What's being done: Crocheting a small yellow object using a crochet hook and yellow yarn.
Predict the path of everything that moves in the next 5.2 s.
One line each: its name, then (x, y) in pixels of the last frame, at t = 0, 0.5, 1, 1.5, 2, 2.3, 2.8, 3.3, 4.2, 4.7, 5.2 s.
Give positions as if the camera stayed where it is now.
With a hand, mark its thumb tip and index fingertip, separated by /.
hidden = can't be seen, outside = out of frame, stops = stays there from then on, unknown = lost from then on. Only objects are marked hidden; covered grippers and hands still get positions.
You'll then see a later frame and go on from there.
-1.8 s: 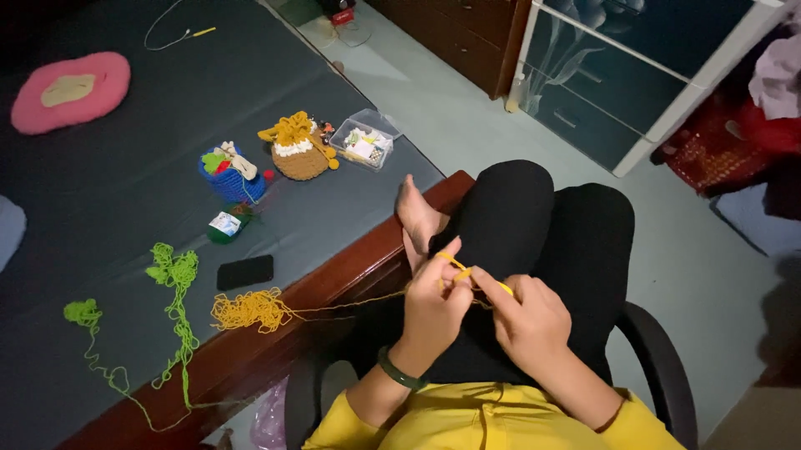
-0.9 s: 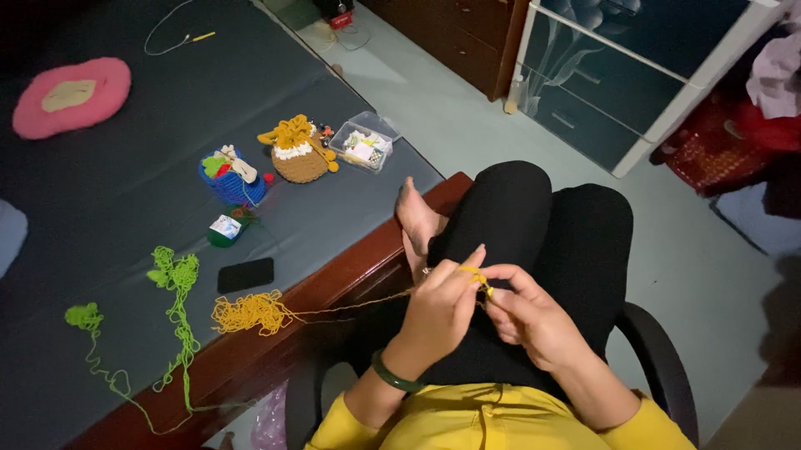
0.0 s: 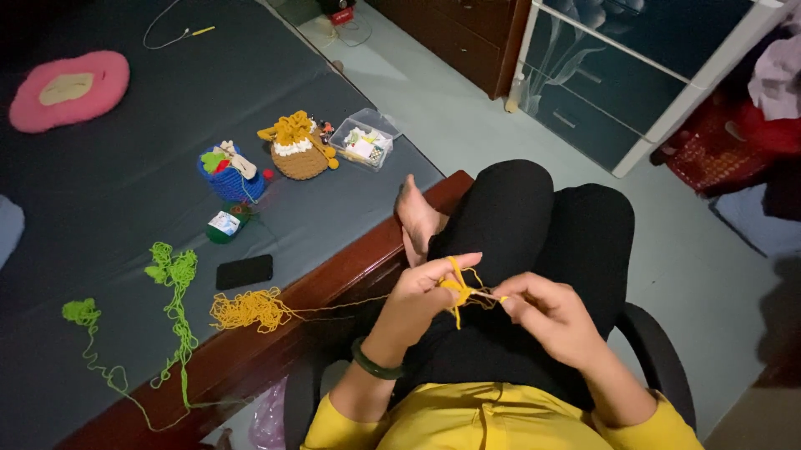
yellow-handled crochet hook: (502, 299) (513, 293) (507, 291) (503, 292) (500, 293) (486, 292) (485, 298) (486, 296) (488, 293) (486, 284) (499, 298)
small yellow crochet piece: (457, 291) (464, 292) (463, 277) (465, 273) (466, 274) (471, 277) (470, 280) (455, 276) (475, 283) (461, 283) (462, 292)
left hand: (453, 296)/(482, 269) (456, 290)/(466, 294) (461, 286)/(472, 248) (462, 284)/(470, 255) (464, 284)/(472, 257) (471, 282)/(467, 247) (464, 288)/(465, 244) (454, 282)/(461, 257) (462, 285)/(471, 296) (457, 280)/(458, 238) (461, 293)/(474, 280)
right hand: (507, 301)/(494, 299) (523, 299)/(481, 288) (510, 301)/(478, 280) (505, 304)/(476, 277) (501, 303)/(475, 277) (493, 301)/(478, 278) (493, 299)/(483, 282) (492, 301)/(470, 273) (494, 296)/(474, 281) (500, 296)/(490, 283) (507, 300)/(491, 287)

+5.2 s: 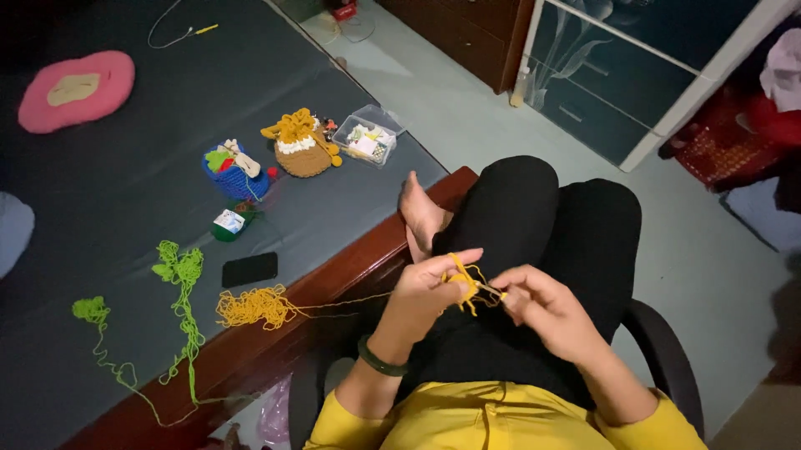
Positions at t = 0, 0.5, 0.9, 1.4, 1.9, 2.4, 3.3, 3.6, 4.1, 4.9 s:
yellow-handled crochet hook: (502, 295) (481, 283) (511, 289) hidden hidden hidden hidden (489, 289) (496, 294) (488, 283)
small yellow crochet piece: (464, 289) (471, 290) (465, 283) (462, 274) (472, 271) (476, 270) (466, 273) (466, 288) (466, 284) (459, 283)
left hand: (463, 290)/(476, 277) (466, 287)/(479, 270) (459, 278)/(473, 256) (461, 277)/(466, 247) (467, 273)/(468, 247) (476, 276)/(464, 240) (455, 272)/(471, 241) (459, 291)/(488, 264) (469, 289)/(491, 260) (460, 281)/(473, 242)
right hand: (509, 297)/(493, 284) (507, 299)/(483, 282) (510, 298)/(479, 281) (509, 298)/(481, 272) (508, 297)/(484, 265) (499, 294)/(487, 273) (504, 300)/(477, 270) (498, 300)/(474, 271) (501, 296)/(476, 280) (509, 294)/(496, 281)

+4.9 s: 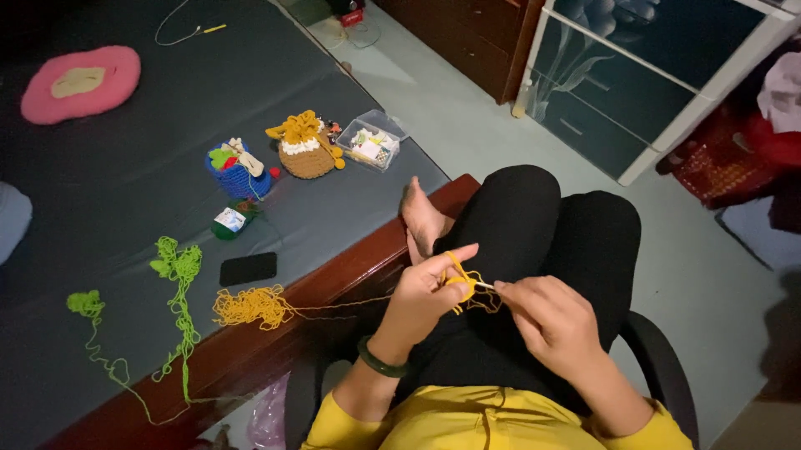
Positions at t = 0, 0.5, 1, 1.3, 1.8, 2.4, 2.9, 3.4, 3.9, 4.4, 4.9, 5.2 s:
yellow-handled crochet hook: (491, 288) (500, 301) (506, 294) (504, 296) (482, 287) (486, 292) (489, 296) hidden hidden hidden (493, 299) (496, 288)
small yellow crochet piece: (462, 288) (475, 294) (479, 292) (480, 294) (479, 300) (466, 279) (471, 284) (470, 279) (463, 276) (465, 282) (466, 281) (471, 278)
left hand: (463, 285)/(477, 247) (478, 293)/(491, 270) (468, 295)/(478, 292) (461, 298)/(480, 291) (468, 294)/(484, 262) (461, 285)/(468, 285) (468, 286)/(473, 256) (467, 279)/(457, 238) (456, 282)/(459, 242) (451, 287)/(460, 280) (455, 285)/(470, 248) (468, 273)/(480, 250)
right hand: (511, 300)/(499, 286) (508, 305)/(486, 284) (512, 302)/(495, 278) (512, 304)/(494, 281) (519, 305)/(489, 289) (512, 302)/(483, 278) (498, 302)/(484, 276) (494, 300)/(481, 276) (499, 299)/(474, 271) (504, 303)/(474, 271) (500, 302)/(474, 274) (502, 284)/(478, 266)

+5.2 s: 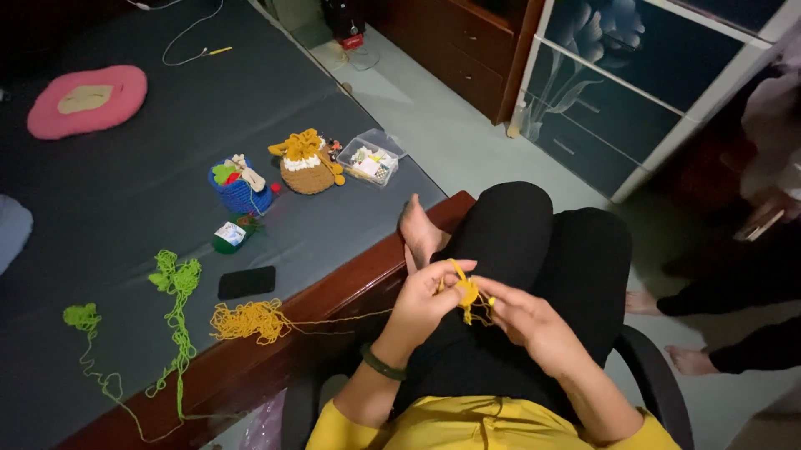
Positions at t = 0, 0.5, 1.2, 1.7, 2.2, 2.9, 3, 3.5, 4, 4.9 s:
yellow-handled crochet hook: (491, 301) (510, 232) (556, 236) (514, 257) (506, 256) (537, 256) (534, 254) (522, 256) (500, 258) (508, 323)
small yellow crochet piece: (467, 291) (491, 221) (550, 207) (497, 239) (490, 238) (523, 241) (521, 240) (508, 243) (485, 247) (487, 319)
left hand: (464, 287)/(475, 264) (501, 231)/(501, 202) (360, 218)/(361, 216) (369, 311)/(358, 300) (322, 295)/(316, 300) (345, 294)/(338, 286) (329, 293)/(334, 286) (345, 322)/(345, 301) (331, 260)/(311, 231) (478, 314)/(458, 328)
right hand: (497, 297)/(473, 280) (513, 236)/(504, 202) (562, 232)/(555, 203) (516, 252)/(502, 231) (508, 251)/(495, 229) (537, 259)/(530, 230) (536, 257)/(530, 229) (526, 260)/(516, 231) (504, 261)/(493, 237) (517, 326)/(491, 302)

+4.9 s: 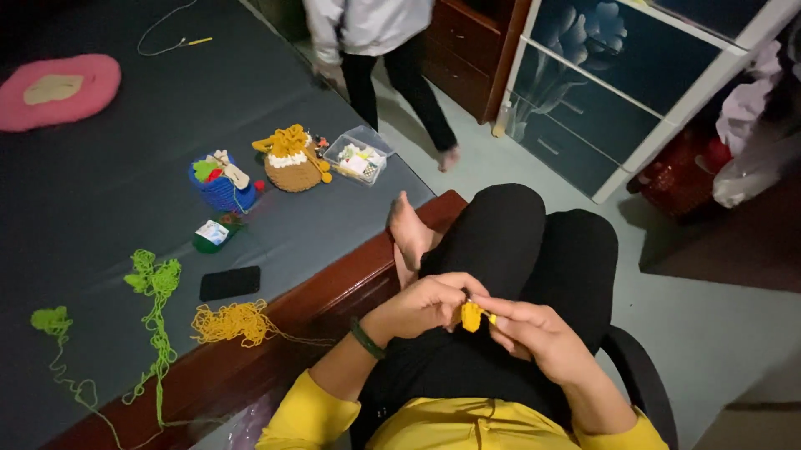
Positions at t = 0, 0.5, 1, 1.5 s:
yellow-handled crochet hook: (492, 319) (489, 316) (496, 302) (501, 309)
small yellow crochet piece: (471, 315) (465, 306) (465, 293) (460, 306)
left hand: (461, 310)/(441, 324) (475, 318)/(467, 298) (472, 297)/(477, 249) (466, 310)/(481, 260)
right hand: (500, 321)/(475, 298) (499, 321)/(470, 297) (502, 309)/(491, 292) (501, 315)/(491, 306)

